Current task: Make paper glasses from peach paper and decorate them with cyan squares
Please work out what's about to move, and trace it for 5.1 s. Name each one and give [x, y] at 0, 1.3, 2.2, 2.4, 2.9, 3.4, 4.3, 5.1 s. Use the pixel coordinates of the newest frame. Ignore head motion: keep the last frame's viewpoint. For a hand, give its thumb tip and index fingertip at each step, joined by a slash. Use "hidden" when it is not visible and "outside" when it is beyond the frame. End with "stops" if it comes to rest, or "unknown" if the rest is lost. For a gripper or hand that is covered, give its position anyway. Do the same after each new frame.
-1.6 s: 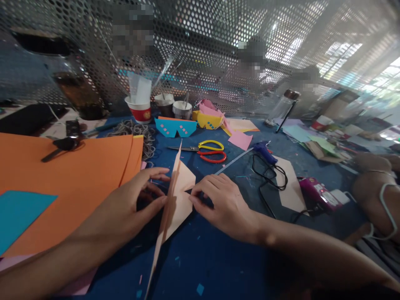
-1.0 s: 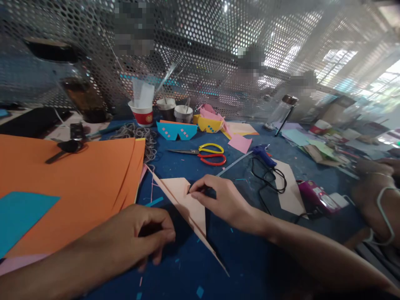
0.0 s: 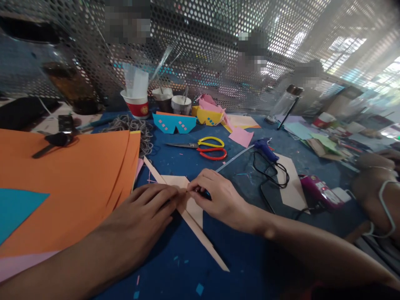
peach folded paper glasses: [186, 203] [186, 203] [186, 203] [186, 203] [182, 187] [177, 193] [184, 195] [181, 191]
left hand: [167, 214]/[183, 207] [167, 213]/[184, 204] [169, 213]/[182, 203] [169, 211]/[183, 202] [178, 199]/[179, 195] [173, 195]/[183, 192] [170, 201]/[177, 191] [178, 204]/[181, 207]
right hand: [192, 192]/[189, 192] [195, 192]/[186, 196] [197, 192]/[189, 192] [198, 190]/[191, 192] [197, 182]/[195, 180] [205, 185]/[192, 181] [198, 187]/[194, 188] [189, 204]/[188, 201]

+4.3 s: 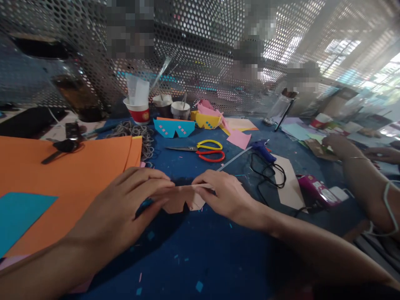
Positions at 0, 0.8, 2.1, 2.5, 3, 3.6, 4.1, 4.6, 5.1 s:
left hand: [170, 202]/[177, 192] [178, 204]/[181, 207] [177, 203]/[178, 208] stops
right hand: [197, 188]/[193, 189] [188, 204]/[187, 202] [185, 195]/[184, 198] [185, 196]/[184, 197] [186, 203]/[185, 198] [190, 197]/[187, 198] [190, 195]/[186, 196] [190, 195]/[184, 195] [188, 198]/[185, 199]

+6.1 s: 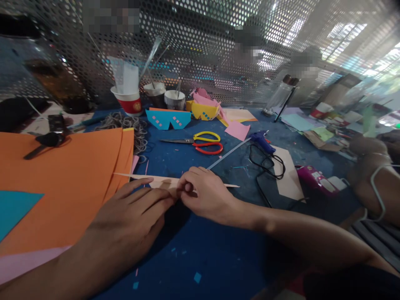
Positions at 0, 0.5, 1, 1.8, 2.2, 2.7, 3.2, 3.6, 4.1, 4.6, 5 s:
peach folded paper glasses: [173, 184] [173, 185] [172, 186] [175, 187] [176, 185] [177, 185] [176, 186] [177, 187] [180, 190] [173, 185] [167, 170]
left hand: [165, 205]/[179, 201] [164, 204]/[178, 201] [166, 217]/[176, 207] [151, 221]/[180, 205] [150, 206]/[176, 202] [154, 201]/[178, 200] [154, 199]/[178, 199] [150, 204]/[174, 205] [162, 193]/[178, 189] [167, 186]/[165, 187] [161, 175]/[152, 174]
right hand: [186, 191]/[181, 192] [186, 191]/[180, 190] [182, 193]/[180, 192] [185, 183]/[180, 185] [191, 191]/[184, 195] [189, 197]/[189, 201] [188, 197]/[188, 200] [190, 195]/[187, 196] [194, 182]/[191, 181] [193, 178]/[187, 174] [173, 185]/[179, 183]

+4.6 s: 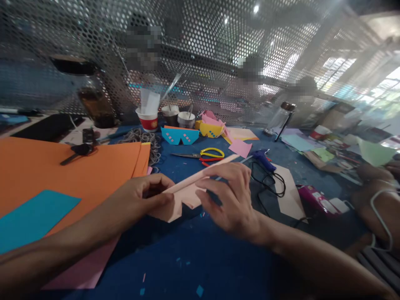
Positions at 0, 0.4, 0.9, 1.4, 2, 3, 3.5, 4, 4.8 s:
peach folded paper glasses: [184, 194] [179, 181] [182, 184] [181, 189] [181, 191] [182, 194] [181, 194] [176, 195] [179, 195]
left hand: [178, 195]/[176, 196] [175, 185]/[165, 184] [179, 188]/[168, 190] [182, 194]/[175, 194] [185, 196]/[182, 195] [189, 198]/[184, 200] [187, 197]/[185, 197] [183, 194]/[185, 189] [187, 192]/[184, 193]
right hand: [202, 189]/[198, 185] [185, 194]/[189, 193] [185, 201]/[184, 196] [185, 199]/[179, 189] [185, 200]/[178, 192] [183, 207]/[177, 206] [182, 211]/[172, 207] [185, 199]/[189, 200] [184, 203]/[174, 193]

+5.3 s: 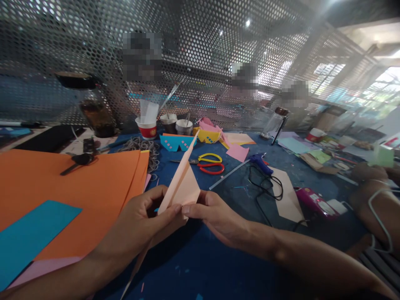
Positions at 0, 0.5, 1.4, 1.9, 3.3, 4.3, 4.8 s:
left hand: [186, 202]/[180, 205] [186, 202]/[180, 208] [186, 207]/[188, 197] [188, 207]/[190, 198] [185, 203]/[189, 199] [185, 205]/[187, 198] [184, 202]/[186, 195]
right hand: [179, 213]/[172, 204] [179, 214]/[173, 206] [177, 216]/[176, 203] [176, 217]/[178, 202] [173, 222]/[180, 204] [182, 208]/[190, 210] [180, 205]/[188, 206]

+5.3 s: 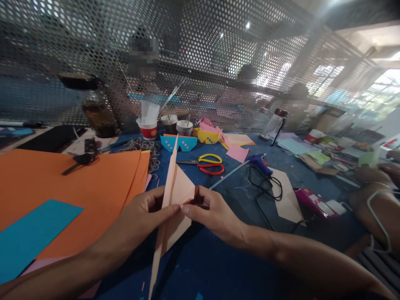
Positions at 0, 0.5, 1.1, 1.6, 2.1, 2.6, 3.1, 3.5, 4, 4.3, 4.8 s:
left hand: [185, 204]/[186, 191] [187, 208]/[188, 193] [184, 204]/[187, 195] [184, 203]/[182, 201] [186, 203]/[178, 212] [186, 202]/[178, 215] [187, 212]/[177, 218] [183, 202]/[173, 214] [184, 202]/[179, 206] [186, 206]/[183, 203] [187, 205]/[186, 201]
right hand: [175, 212]/[188, 206] [176, 214]/[188, 206] [177, 216]/[188, 205] [180, 210]/[188, 204] [187, 204]/[187, 206] [187, 204]/[187, 212] [188, 208]/[183, 217] [189, 204]/[190, 207] [184, 205]/[186, 202] [181, 211]/[188, 206] [181, 215]/[189, 207]

